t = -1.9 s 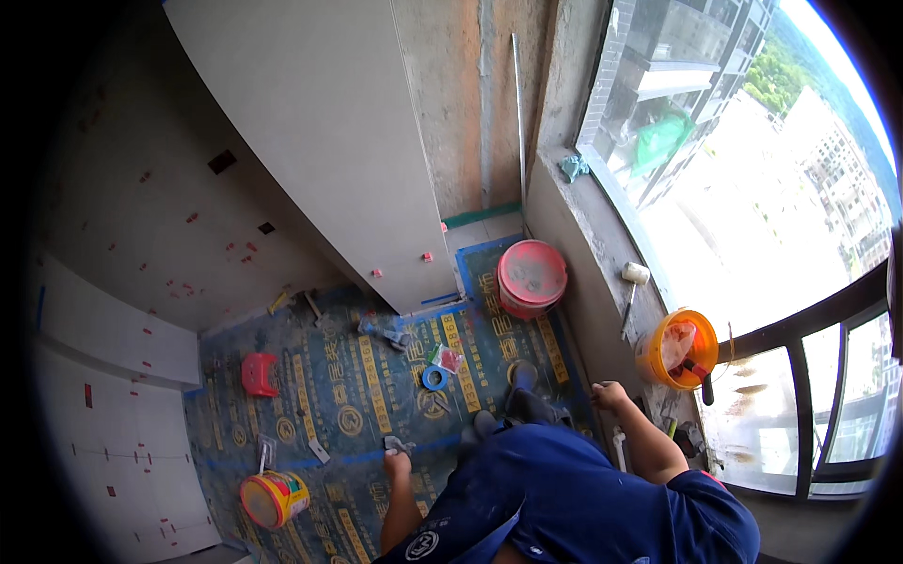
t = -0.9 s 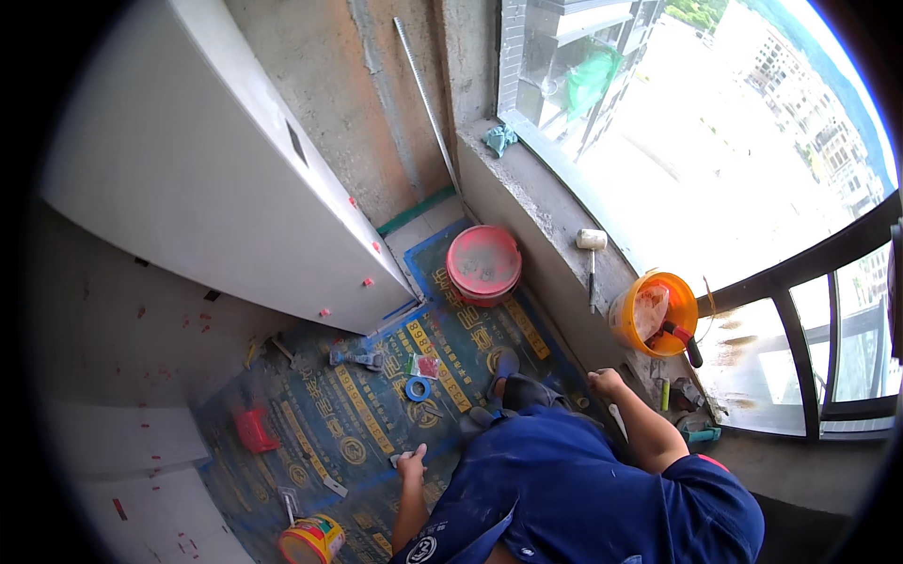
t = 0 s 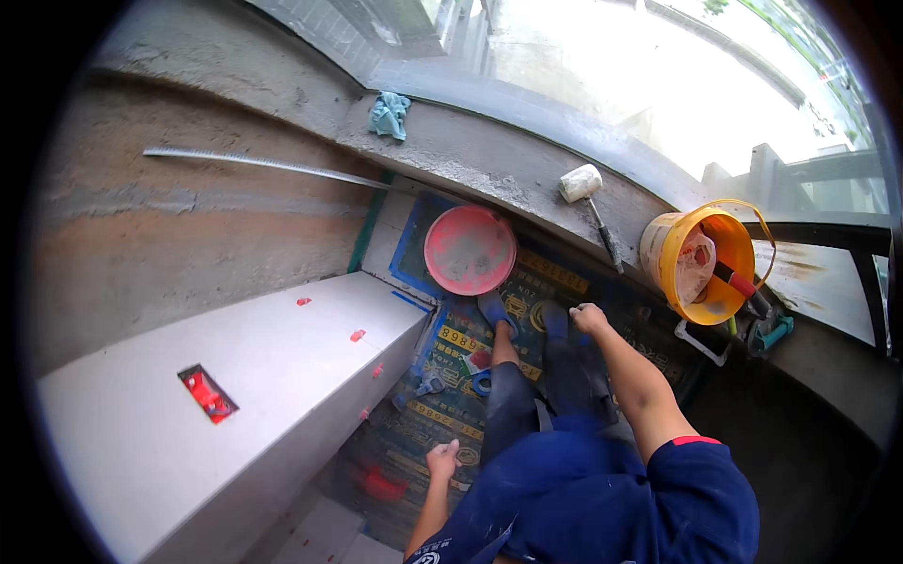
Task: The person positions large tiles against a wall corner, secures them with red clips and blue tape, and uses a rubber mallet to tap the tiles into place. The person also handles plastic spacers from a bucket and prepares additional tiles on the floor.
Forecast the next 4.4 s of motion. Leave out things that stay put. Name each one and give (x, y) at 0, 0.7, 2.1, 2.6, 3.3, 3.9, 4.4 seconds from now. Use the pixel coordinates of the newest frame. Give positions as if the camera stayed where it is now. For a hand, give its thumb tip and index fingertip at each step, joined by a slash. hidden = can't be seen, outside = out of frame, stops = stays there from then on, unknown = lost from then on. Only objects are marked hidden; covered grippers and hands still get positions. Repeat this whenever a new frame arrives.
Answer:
pink-lidded bucket: (470, 250) (465, 251) (526, 303) (614, 415) (560, 491) (500, 481) hidden
left hand: (455, 441)/(456, 451) (430, 474)/(426, 483) (392, 404)/(391, 405) (452, 389)/(440, 387) (569, 378)/(557, 373) (590, 401)/(591, 392) (522, 398)/(505, 390)
right hand: (567, 307)/(574, 311) (515, 239)/(515, 249) (533, 310)/(522, 311) (604, 418)/(601, 415) (540, 503)/(538, 500) (492, 498)/(489, 492) (631, 461)/(626, 462)

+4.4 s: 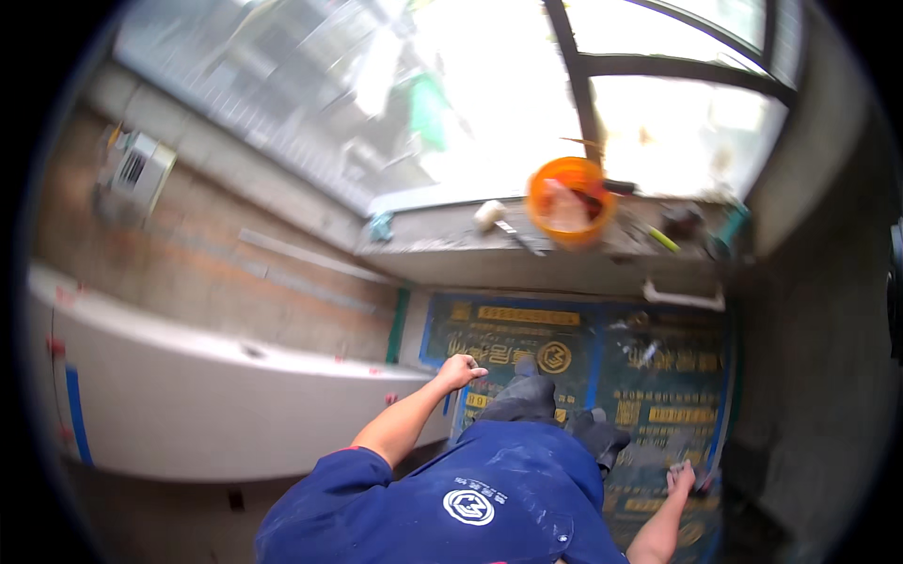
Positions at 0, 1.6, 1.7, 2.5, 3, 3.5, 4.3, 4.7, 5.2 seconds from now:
long metal trim strip: (322, 261) (334, 235) (333, 245) (326, 296) (322, 352) (321, 456) (343, 501) (393, 481) (393, 481)
left hand: (486, 373)/(474, 373) (401, 379)/(408, 388) (404, 380)/(411, 389) (519, 392)/(526, 393) (607, 380)/(611, 373) (606, 367)/(607, 360) (553, 346)/(563, 343) (562, 381)/(570, 380) (641, 467)/(631, 476)
right hand: (688, 459)/(683, 463) (331, 253)/(339, 249) (325, 252)/(334, 249) (355, 289)/(344, 291) (313, 367)/(321, 364) (314, 473)/(322, 464) (319, 514)/(326, 508) (352, 491)/(354, 483) (438, 378)/(443, 372)

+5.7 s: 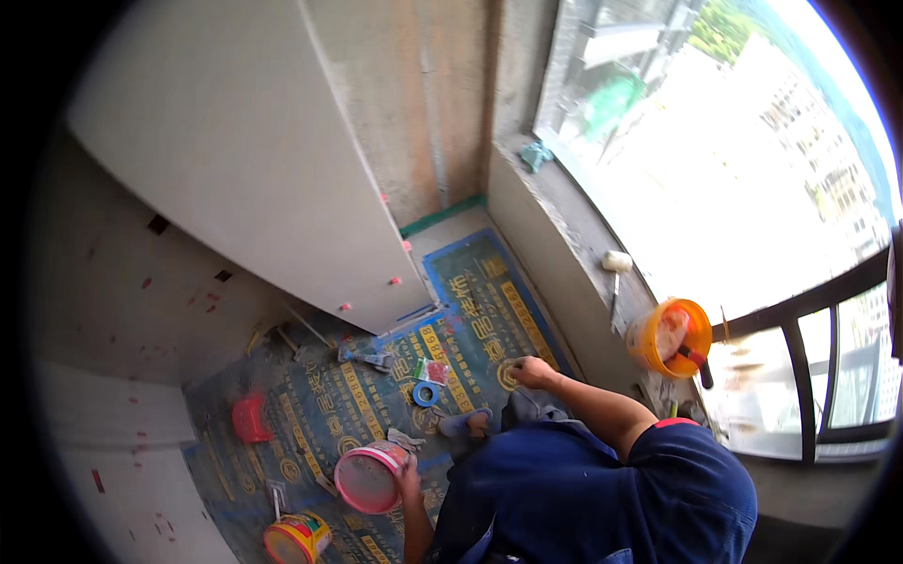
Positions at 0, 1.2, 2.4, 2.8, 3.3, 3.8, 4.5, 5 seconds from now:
orange bucket with tile spacers and pliers: (672, 338) (672, 338) (672, 338) (672, 338) (672, 338) (737, 314) (770, 363) (653, 505)
left hand: (415, 460)/(411, 461) (615, 303)/(658, 333) (602, 283)/(633, 333) (473, 344)/(474, 342) (454, 352)/(450, 341) (465, 374)/(462, 371) (467, 357)/(466, 354) (420, 363)/(423, 365)
right hand: (506, 375)/(511, 373) (642, 334)/(637, 334) (607, 328)/(611, 321) (695, 368)/(704, 356) (707, 351)/(715, 349) (699, 320)/(695, 325) (730, 377)/(720, 387) (650, 519)/(638, 526)

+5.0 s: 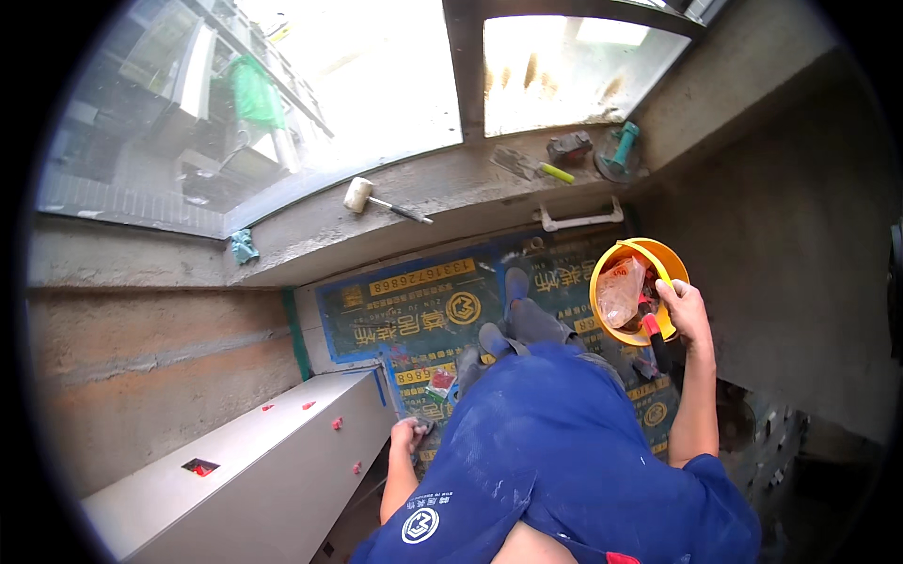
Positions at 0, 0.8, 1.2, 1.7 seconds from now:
orange bucket with tile spacers and pliers: (639, 292) (643, 321) (633, 298) (642, 283)
left hand: (414, 420)/(418, 417) (426, 395)/(425, 401) (475, 425)/(471, 430) (487, 404)/(480, 408)
right hand: (659, 283)/(661, 297) (659, 330)/(658, 334) (628, 317)/(631, 318) (623, 303)/(620, 303)

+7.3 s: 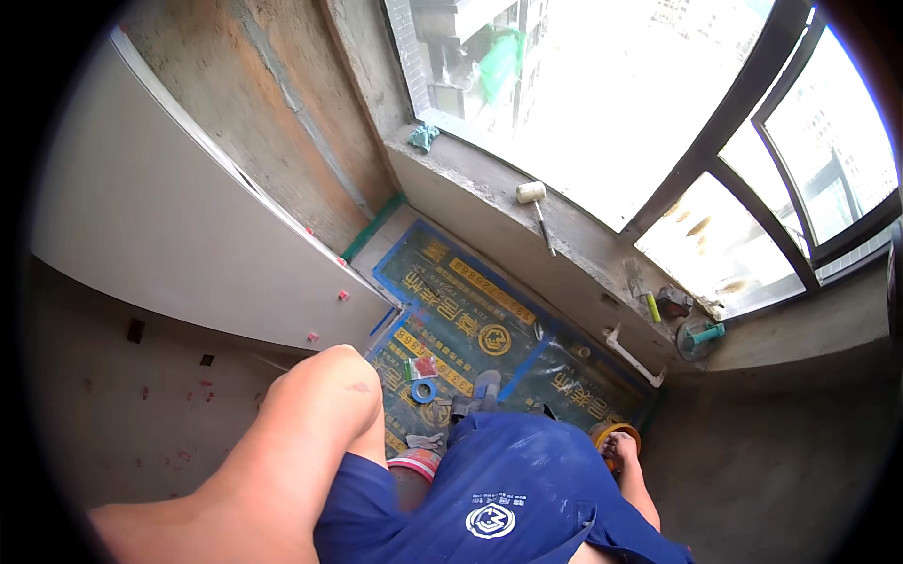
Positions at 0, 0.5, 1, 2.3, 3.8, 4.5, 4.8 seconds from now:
right hand: (611, 434)/(608, 435) (602, 422)/(597, 427) (602, 405)/(597, 410) (581, 386)/(586, 404) (588, 468)/(585, 472) (585, 512)/(579, 512) (423, 520)/(423, 523)

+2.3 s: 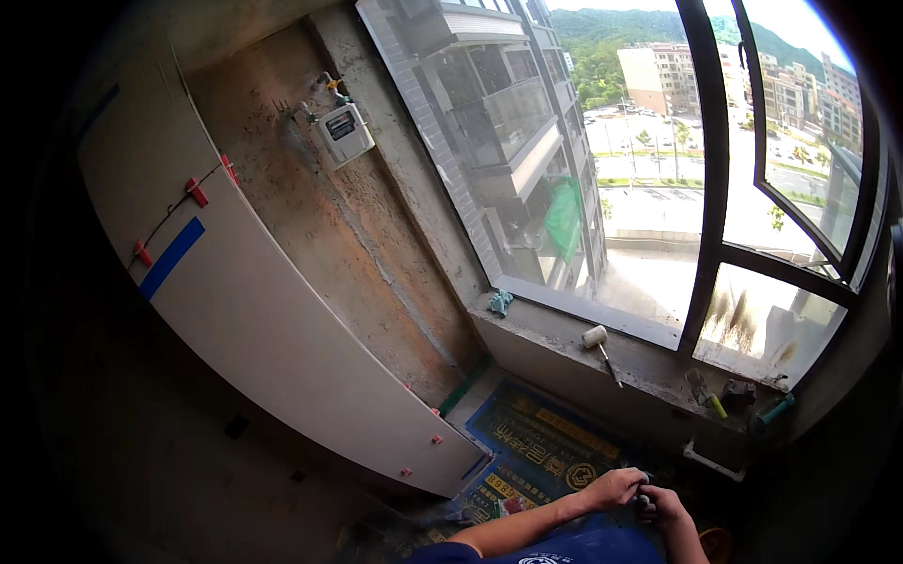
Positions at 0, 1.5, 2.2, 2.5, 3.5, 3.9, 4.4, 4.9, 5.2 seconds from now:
left hand: (637, 486)/(644, 481) (510, 532)/(507, 528) (638, 505)/(640, 503) (675, 466)/(677, 468) outside outside unknown
right hand: (641, 488)/(647, 502) outside outside outside outside outside outside unknown

